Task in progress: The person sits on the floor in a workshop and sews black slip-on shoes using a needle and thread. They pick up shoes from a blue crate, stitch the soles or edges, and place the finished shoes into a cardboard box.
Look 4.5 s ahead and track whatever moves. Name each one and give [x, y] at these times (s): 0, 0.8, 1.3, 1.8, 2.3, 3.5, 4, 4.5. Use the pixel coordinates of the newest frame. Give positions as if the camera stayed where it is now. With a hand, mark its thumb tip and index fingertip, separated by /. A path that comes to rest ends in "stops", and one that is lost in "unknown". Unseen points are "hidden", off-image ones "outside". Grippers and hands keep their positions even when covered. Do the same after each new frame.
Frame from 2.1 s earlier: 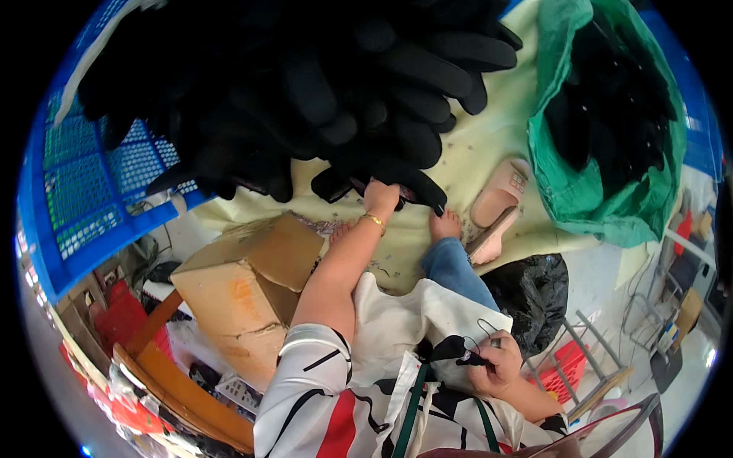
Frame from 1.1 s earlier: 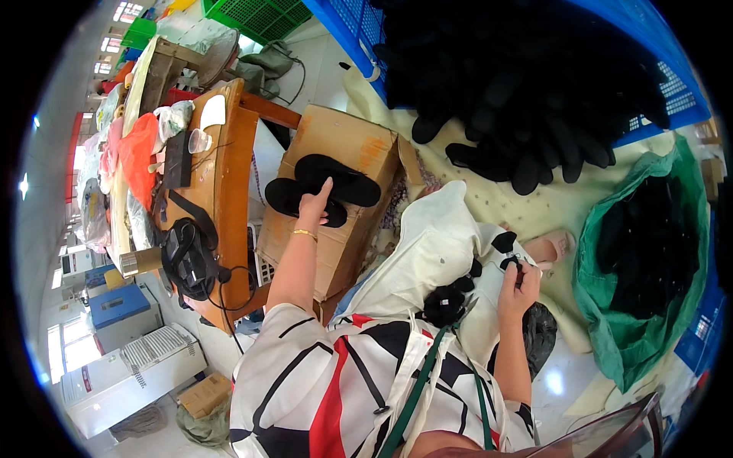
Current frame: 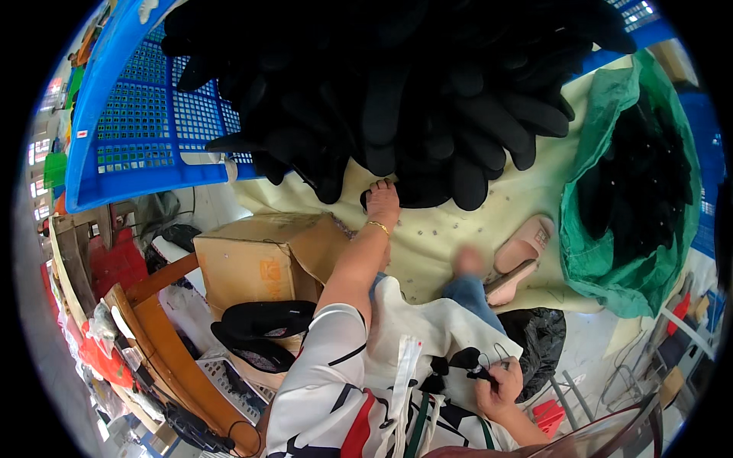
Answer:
second bunch of black slip-on shoes: [408, 190] [364, 143] [404, 149] [410, 219] [237, 366] [222, 340] stops
third bunch of black slip-on shoes: hidden hidden hidden hidden hidden hidden [291, 151] [276, 152]
small black bow with silver center: [474, 366] [478, 356] [482, 352] [480, 348] [475, 340] [468, 349] stops
sewing needle with black thread: [497, 360] [499, 351] [502, 345] [502, 347] hidden [493, 350] [497, 347] [495, 344]
left hand: [397, 205]/[386, 186] [378, 126]/[353, 125] [422, 127]/[386, 119] [407, 210]/[394, 186] [256, 376]/[253, 360] [259, 257]/[234, 248] [310, 162]/[294, 166] [270, 159]/[267, 156]
right hand: [477, 373]/[486, 370] [483, 366]/[489, 360] [488, 366]/[493, 357] [488, 361]/[492, 355] [484, 352]/[489, 345] [476, 359]/[484, 358] stops

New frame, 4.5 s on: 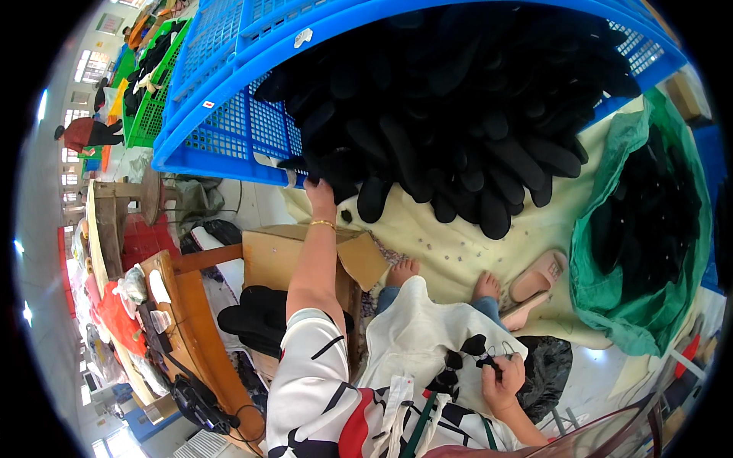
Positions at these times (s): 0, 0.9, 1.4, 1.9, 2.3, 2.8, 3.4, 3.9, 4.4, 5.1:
third bunch of black slip-on shoes: [325, 172] [314, 218] [285, 326] [292, 308] [294, 308] [278, 313] [287, 315] stops
fourth bunch of black slip-on shoes: hidden hidden hidden hidden hidden hidden hidden [375, 139] [345, 275] [250, 426]
left hand: [320, 177]/[316, 174] [309, 231]/[305, 218] [254, 333]/[222, 338] [265, 282]/[263, 276] [291, 272]/[290, 270] [332, 290]/[319, 275] [334, 250]/[320, 236] [407, 154]/[359, 156] [375, 210]/[365, 195] [282, 331]/[237, 340]

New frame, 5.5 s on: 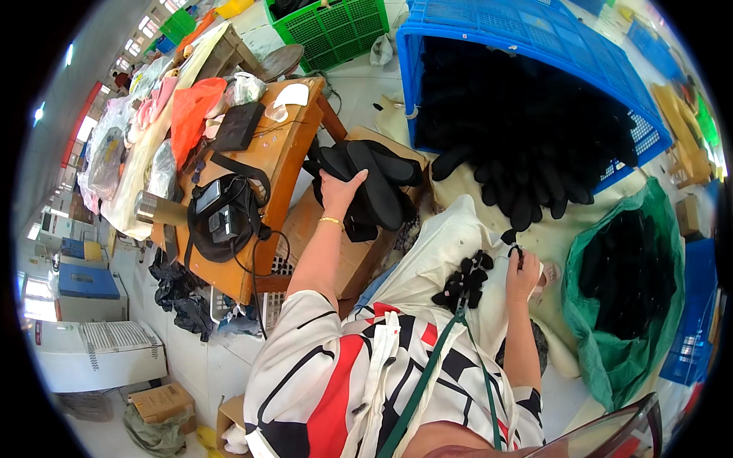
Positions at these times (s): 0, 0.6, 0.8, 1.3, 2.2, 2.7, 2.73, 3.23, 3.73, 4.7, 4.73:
single black slip-on shoe: [376, 185] [387, 190] [378, 186] [385, 191] [387, 184] [425, 213] [428, 215] [457, 246] [485, 236] [445, 257] [448, 255]
small black bow with silver center: [512, 245] [512, 245] [511, 245] [513, 244] [512, 244] [466, 258] [461, 259] [487, 277] [558, 236] [474, 245] [464, 252]
sewing needle with black thread: hidden hidden hidden hidden hidden [492, 259] [486, 261] [510, 273] [497, 263] [480, 250] [469, 258]
left hand: [365, 175]/[323, 165] [385, 182]/[365, 157] [371, 173]/[350, 153] [382, 179]/[363, 144] [379, 156]/[381, 153] [409, 172]/[420, 179] [414, 177]/[426, 184] [439, 205]/[449, 213] [479, 257]/[476, 243] [450, 263]/[446, 263] [451, 262]/[447, 263]
right hand: [515, 253]/[521, 252] [515, 253]/[520, 252] [514, 251]/[520, 250] [515, 253]/[521, 253] [515, 252]/[520, 252] [474, 266]/[480, 260] [468, 268]/[474, 262] [479, 274]/[489, 272] [545, 253]/[550, 249] [476, 258]/[476, 261] [466, 264]/[467, 266]

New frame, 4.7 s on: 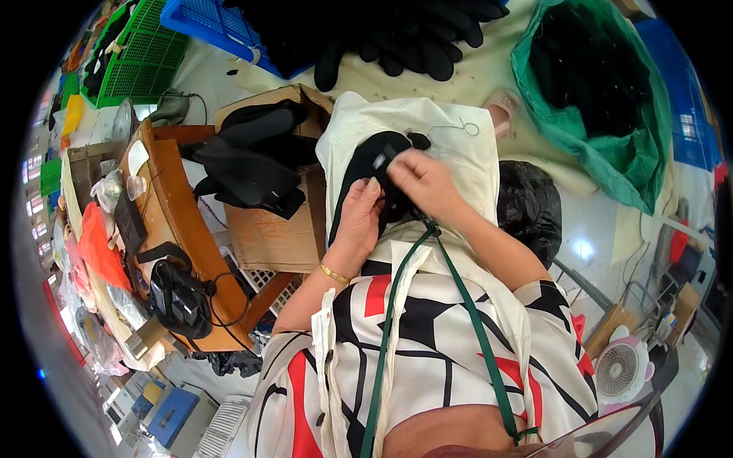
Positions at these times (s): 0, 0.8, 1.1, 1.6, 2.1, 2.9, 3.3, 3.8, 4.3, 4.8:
single black slip-on shoe: [369, 174] [377, 173] [375, 172] [375, 171] [376, 171] [371, 171] [363, 190] [388, 161] [424, 171] [417, 171]
small black bow with silver center: [381, 159] [379, 191] [380, 191] [383, 190] [382, 193] [376, 188] [384, 193] [404, 180] [406, 190] [408, 200]
sewing needle with black thread: [392, 161] [486, 174] [397, 170] [389, 173] [388, 175] [377, 166] [395, 179] [494, 150] [532, 167] [478, 181]
left hand: [375, 180]/[374, 181] [375, 166]/[375, 158] [375, 170]/[374, 165] [376, 172]/[375, 165] [376, 175]/[374, 169] [380, 177]/[382, 172] [402, 193]/[404, 186] [420, 187]/[409, 185] [424, 211]/[429, 196] [416, 200]/[414, 195]
right hand: [393, 171]/[396, 171] [503, 156]/[498, 153] [410, 180]/[406, 176] [402, 183]/[397, 179] [396, 182]/[396, 182] [392, 178]/[394, 174] [404, 181]/[405, 173] [512, 131]/[508, 143] [549, 160]/[546, 161] [483, 185]/[478, 184]

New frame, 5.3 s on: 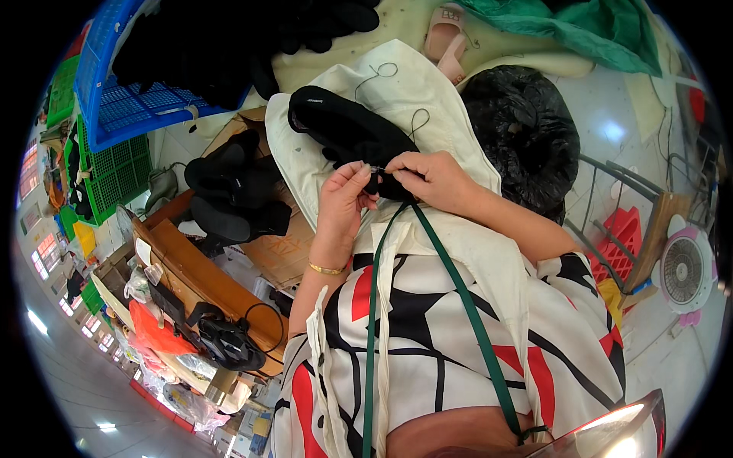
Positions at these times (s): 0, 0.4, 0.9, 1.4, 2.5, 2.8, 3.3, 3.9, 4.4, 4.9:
small black bow with silver center: [373, 175] [373, 176] [386, 176] [391, 173] [392, 168] [385, 170] [363, 173] [358, 182] [366, 199] [368, 195]
sewing needle with black thread: [380, 169] [380, 170] [389, 171] [397, 168] [399, 176] [386, 166] [369, 168] [378, 147] [513, 58] [361, 177]
left hand: [364, 167]/[369, 166] [364, 167]/[369, 167] [380, 173]/[376, 165] [392, 172]/[386, 167] [390, 175]/[389, 169] [385, 175]/[385, 169] [370, 177]/[370, 169] [366, 185]/[365, 174] [357, 209]/[361, 193] [356, 208]/[363, 195]
right hand: [401, 174]/[393, 169] [400, 176]/[392, 170] [398, 174]/[395, 177] [400, 170]/[406, 175] [405, 178]/[386, 153] [398, 152]/[382, 141] [377, 165]/[375, 162] [379, 121]/[379, 131] [526, 39]/[518, 43] [377, 179]/[373, 175]

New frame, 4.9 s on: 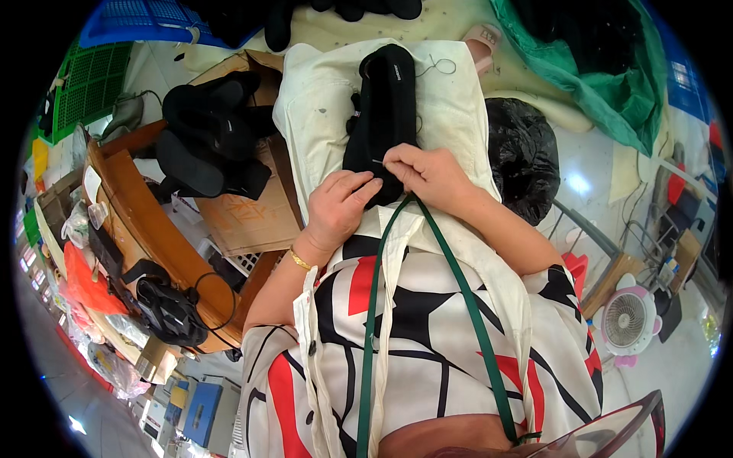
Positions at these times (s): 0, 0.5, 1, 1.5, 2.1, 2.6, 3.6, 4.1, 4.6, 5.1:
sewing needle with black thread: [379, 161] [386, 172] [381, 171] [368, 171] [501, 49] [382, 176] [377, 176] [365, 173] [362, 172] [349, 129]
left hand: [361, 192]/[378, 181] [364, 193]/[376, 181] [363, 194]/[377, 182] [366, 192]/[375, 182] [365, 187]/[372, 176] stops
right hand: [396, 169]/[391, 164] [403, 178]/[395, 171] [394, 173]/[391, 167] [377, 161]/[376, 156] [514, 50]/[510, 49] [396, 181]/[391, 174] [386, 184]/[390, 177] [378, 175]/[387, 169] [370, 169]/[376, 164] [346, 128]/[356, 138]

